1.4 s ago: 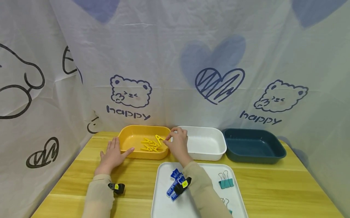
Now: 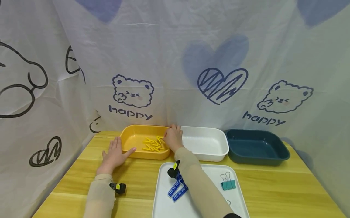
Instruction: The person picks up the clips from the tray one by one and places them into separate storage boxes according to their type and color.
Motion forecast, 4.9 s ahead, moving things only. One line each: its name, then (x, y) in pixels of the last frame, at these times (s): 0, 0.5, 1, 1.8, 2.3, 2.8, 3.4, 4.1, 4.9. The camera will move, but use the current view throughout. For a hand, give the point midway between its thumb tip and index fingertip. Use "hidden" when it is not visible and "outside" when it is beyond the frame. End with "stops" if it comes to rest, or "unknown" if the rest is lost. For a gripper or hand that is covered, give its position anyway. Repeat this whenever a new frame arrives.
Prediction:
right hand: (164, 137) (165, 137) (165, 137) (162, 139) (163, 138) (165, 138) (172, 145) (180, 153) (192, 160)

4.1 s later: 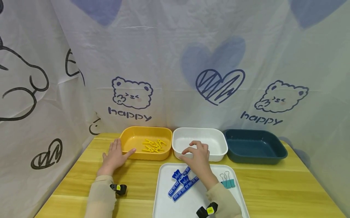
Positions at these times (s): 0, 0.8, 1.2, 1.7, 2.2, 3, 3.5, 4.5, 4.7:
blue piano-pattern clip: (186, 187) (186, 187) (186, 187) (188, 185) (188, 185) (186, 180) (186, 179) (197, 168) (198, 165)
right hand: (179, 153) (191, 160) (195, 167) (197, 173) (199, 176) (197, 175) (199, 174) (209, 165) (210, 164)

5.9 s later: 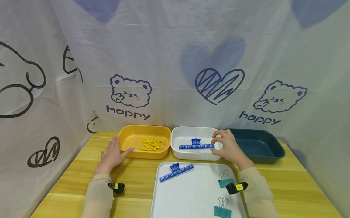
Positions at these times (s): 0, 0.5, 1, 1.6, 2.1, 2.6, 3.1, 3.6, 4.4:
right hand: (208, 146) (206, 143) (204, 143) (203, 142) (203, 142) (204, 144) (205, 144) (202, 143) (194, 144)

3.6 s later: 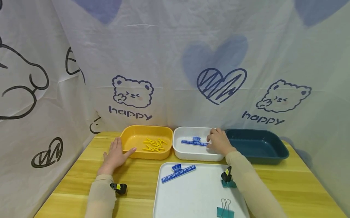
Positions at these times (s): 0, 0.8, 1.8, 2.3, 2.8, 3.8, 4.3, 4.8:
blue piano-pattern clip: (178, 173) (178, 173) (178, 173) (178, 173) (178, 173) (178, 172) (178, 168) (179, 163)
right hand: (204, 143) (196, 145) (189, 157) (189, 163) (189, 167) (188, 165) (189, 163) (191, 159)

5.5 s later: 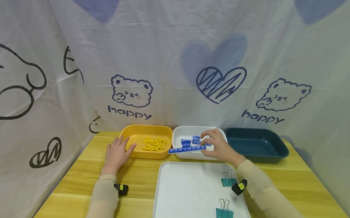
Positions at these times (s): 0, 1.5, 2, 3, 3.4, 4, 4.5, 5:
blue piano-pattern clip: (187, 148) (198, 145) (197, 146) (197, 148) stops
right hand: (198, 147) (207, 144) (206, 146) (207, 149) (208, 149) (211, 148) (215, 149) (221, 152)

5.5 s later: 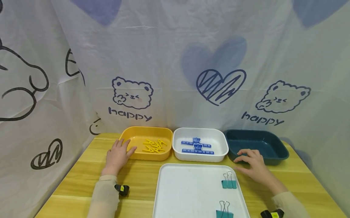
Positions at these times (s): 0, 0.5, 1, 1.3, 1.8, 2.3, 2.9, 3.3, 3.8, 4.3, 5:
teal binder clip: (229, 183) (229, 183) (229, 183) (229, 183) (229, 183) (228, 183) (229, 178) (233, 171) (242, 162) (245, 157) (245, 148)
right hand: (230, 163) (234, 165) (231, 173) (229, 176) (228, 180) (228, 180) (227, 176) (232, 170) (241, 163) (244, 159) (243, 151)

